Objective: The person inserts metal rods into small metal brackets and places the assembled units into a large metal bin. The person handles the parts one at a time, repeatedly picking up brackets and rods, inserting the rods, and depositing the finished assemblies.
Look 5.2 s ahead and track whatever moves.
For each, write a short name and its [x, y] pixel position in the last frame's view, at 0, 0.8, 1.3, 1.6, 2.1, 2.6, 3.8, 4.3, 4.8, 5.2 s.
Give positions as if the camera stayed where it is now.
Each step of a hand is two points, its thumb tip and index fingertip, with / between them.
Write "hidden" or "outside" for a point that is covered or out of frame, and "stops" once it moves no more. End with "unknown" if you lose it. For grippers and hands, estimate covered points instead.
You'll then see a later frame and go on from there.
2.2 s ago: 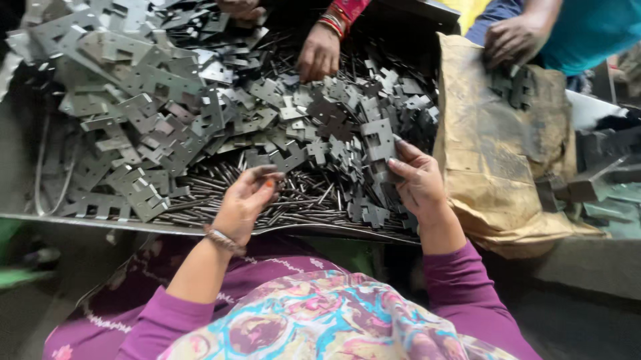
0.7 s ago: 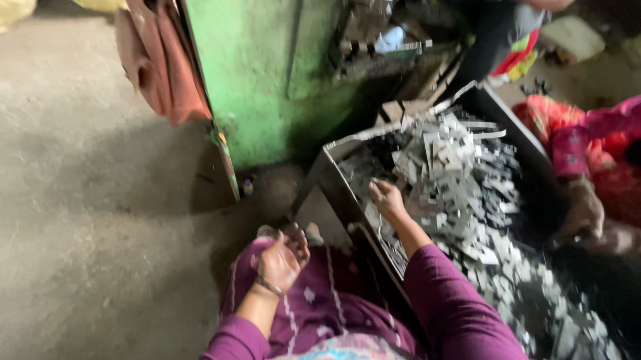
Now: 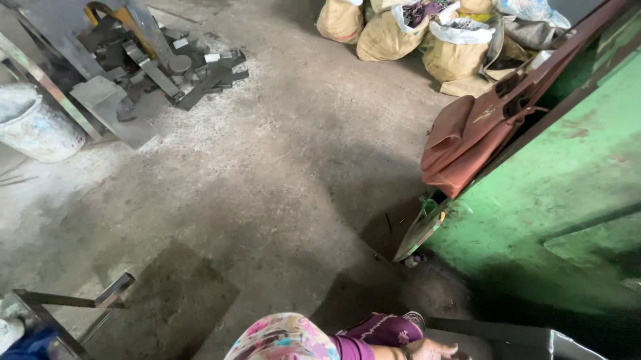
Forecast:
bent U-shaped wire rake: hidden outside outside outside outside outside [557, 331] stops
left hand: [448, 325]/[460, 338] [428, 287]/[443, 295] [435, 283]/[451, 291] [436, 286]/[452, 295] [439, 289]/[454, 297] [432, 286]/[447, 293] outside outside outside outside
right hand: [463, 314]/[475, 311] outside outside outside outside outside outside outside outside outside

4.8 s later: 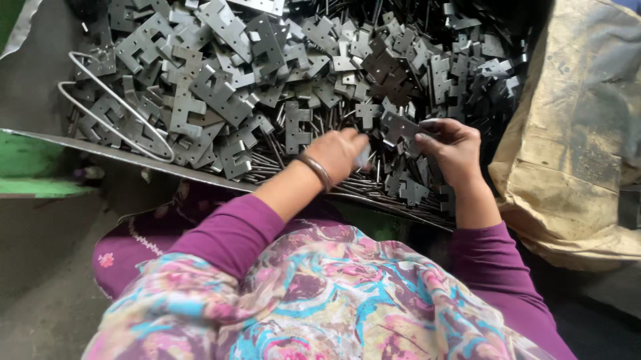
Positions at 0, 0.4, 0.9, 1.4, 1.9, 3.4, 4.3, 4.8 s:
notched metal bracket: [406, 132] [411, 130] [332, 148] [457, 135] [591, 122] hidden hidden hidden
notched metal bracket: [361, 155] [339, 164] [324, 147] [447, 134] [582, 120] hidden hidden hidden
notched metal bracket: hidden hidden hidden hidden [271, 106] [546, 83] [569, 120] [569, 120]
notched metal bracket: hidden hidden hidden hidden [369, 117] [565, 84] [579, 121] [579, 121]
notched metal bracket: hidden hidden hidden hidden hidden hidden [335, 142] [250, 112]
notched metal bracket: hidden hidden hidden hidden hidden hidden [370, 117] [436, 97]
left hand: [355, 153]/[359, 143] [329, 166]/[335, 164] [307, 120]/[338, 125] [239, 105]/[233, 99] [276, 104]/[280, 98] [250, 158]/[250, 157] [339, 148]/[330, 137] [273, 114]/[272, 106]
right hand: [415, 139]/[419, 127] [414, 143]/[414, 122] [351, 170]/[344, 139] [595, 114]/[603, 106] [366, 123]/[390, 99] [538, 115]/[552, 94] [368, 117]/[373, 100] [454, 104]/[458, 85]

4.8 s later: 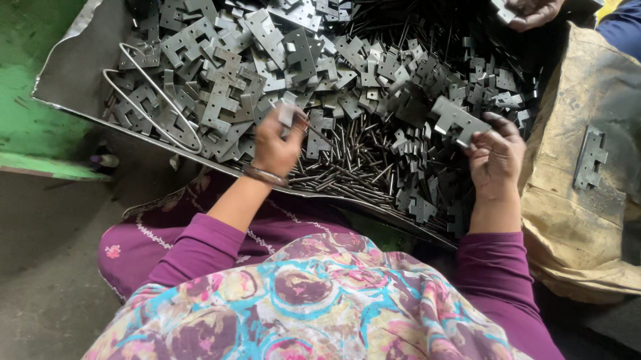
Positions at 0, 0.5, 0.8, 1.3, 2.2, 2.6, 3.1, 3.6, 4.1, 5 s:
notched metal bracket: [288, 115] [332, 166] [401, 157] [592, 146] [580, 169] [580, 169] [580, 169] [580, 169] hidden hidden
notched metal bracket: [459, 122] [341, 164] [411, 155] [601, 146] [593, 172] [593, 172] [593, 172] hidden hidden hidden
notched metal bracket: hidden hidden hidden hidden [243, 109] [297, 168] [292, 161] [285, 152] [385, 140] [586, 177]
notched metal bracket: hidden hidden hidden hidden [407, 127] [429, 133] [388, 104] [364, 129] [392, 142] [599, 183]
notched metal bracket: hidden hidden hidden hidden hidden [421, 157] [348, 142] stops
left hand: [298, 119]/[299, 111] [327, 137]/[346, 144] [354, 173]/[346, 147] [277, 152]/[285, 146] [279, 124]/[284, 106] [282, 175]/[286, 167] [287, 161]/[290, 161] [285, 141]/[297, 126] [330, 145]/[317, 123] [230, 98]/[230, 92]
right hand: [471, 131]/[476, 114] [352, 184]/[348, 155] [425, 167]/[420, 140] [586, 157]/[592, 147] [419, 156]/[424, 124] [427, 143]/[431, 127] [401, 102]/[402, 93] [369, 150]/[372, 128] [411, 150]/[407, 126] [367, 133]/[348, 109]

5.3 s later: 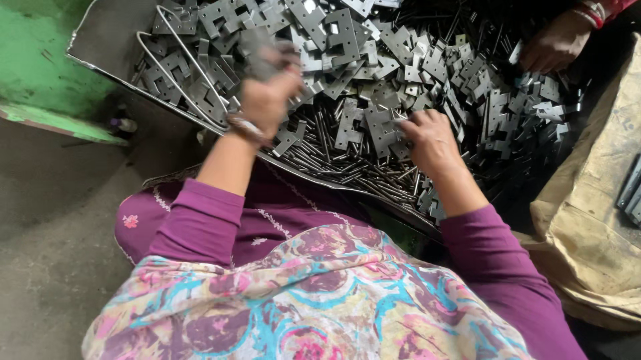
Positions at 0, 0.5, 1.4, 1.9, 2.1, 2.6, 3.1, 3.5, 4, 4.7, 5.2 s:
notched metal bracket: [262, 55] [335, 155] [593, 123] outside outside hidden hidden hidden hidden hidden hidden
notched metal bracket: [406, 125] [469, 136] [600, 129] outside outside hidden hidden hidden hidden hidden hidden
notched metal bracket: hidden hidden hidden [325, 114] [343, 129] [268, 64] [344, 151] [298, 119] [420, 131] [638, 191] [638, 191]
notched metal bracket: hidden hidden hidden hidden hidden [388, 119] [427, 147] [425, 128] [427, 134] outside outside
notched metal bracket: hidden hidden hidden hidden hidden hidden hidden hidden hidden [303, 85] [335, 152]
left hand: [298, 82]/[307, 73] [326, 152]/[333, 147] [290, 119]/[293, 99] [318, 114]/[321, 106] [340, 129]/[335, 122] [278, 63]/[280, 56] [336, 139]/[340, 140] [311, 104]/[321, 97] [339, 148]/[322, 127] [290, 80]/[297, 80] [319, 148]/[322, 144]
right hand: [411, 137]/[397, 119] [470, 139]/[479, 123] [575, 150]/[585, 135] outside [472, 136]/[470, 114] [383, 135]/[398, 106] [440, 134]/[443, 111] [429, 145]/[435, 122] [451, 147]/[448, 124] [467, 149]/[471, 123] [401, 151]/[409, 124]

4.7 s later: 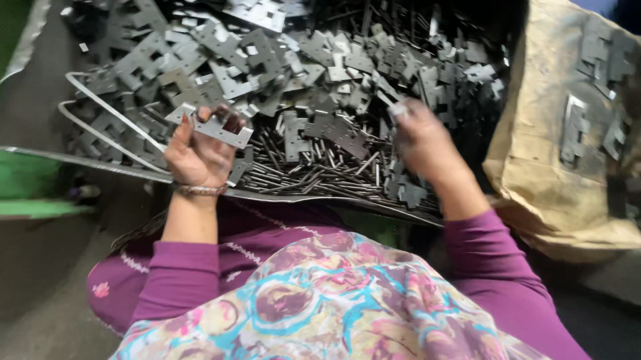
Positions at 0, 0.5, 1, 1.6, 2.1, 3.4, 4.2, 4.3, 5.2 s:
notched metal bracket: [210, 125] [285, 171] [205, 144] [299, 148] [478, 93] [584, 148] stops
notched metal bracket: hidden [347, 132] [391, 141] [314, 144] [484, 96] hidden hidden hidden [582, 151]
notched metal bracket: hidden hidden hidden hidden [245, 162] [283, 177] [201, 150] [253, 156] [606, 144]
notched metal bracket: hidden hidden hidden hidden hidden [335, 124] [344, 134] [319, 128] [613, 147]
short metal rod: hidden hidden hidden hidden hidden hidden [238, 151] [268, 161] hidden
left hand: [209, 118]/[216, 116] [270, 171]/[272, 166] [237, 132]/[240, 127] [317, 170]/[304, 151] [239, 142]/[246, 131] [268, 177]/[269, 172] [198, 124]/[211, 118] [239, 133]/[260, 130] [239, 137]/[237, 111]
right hand: [404, 136]/[399, 111] [347, 153]/[346, 126] [400, 143]/[400, 125] [323, 161]/[316, 143] [484, 125]/[486, 108] [344, 145]/[328, 118] [343, 136]/[339, 106] [318, 140]/[309, 103] [610, 146]/[618, 142]

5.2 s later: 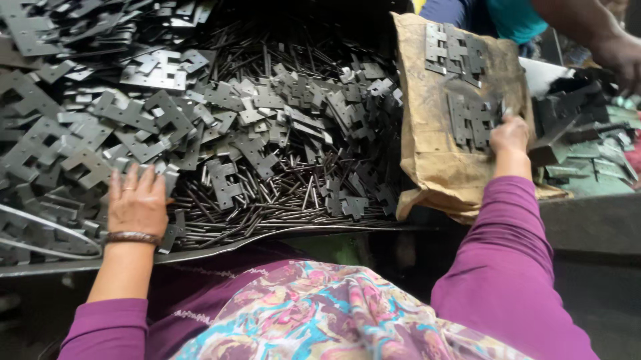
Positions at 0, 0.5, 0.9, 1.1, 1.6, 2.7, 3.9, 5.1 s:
left hand: [169, 200]/[159, 175] [47, 264]/[84, 243] outside outside outside outside outside outside
right hand: [503, 113]/[508, 108] [310, 154]/[297, 152] [109, 343]/outside [111, 339]/[70, 358] [111, 340]/outside [98, 358]/outside [95, 351]/outside [125, 339]/[102, 340]

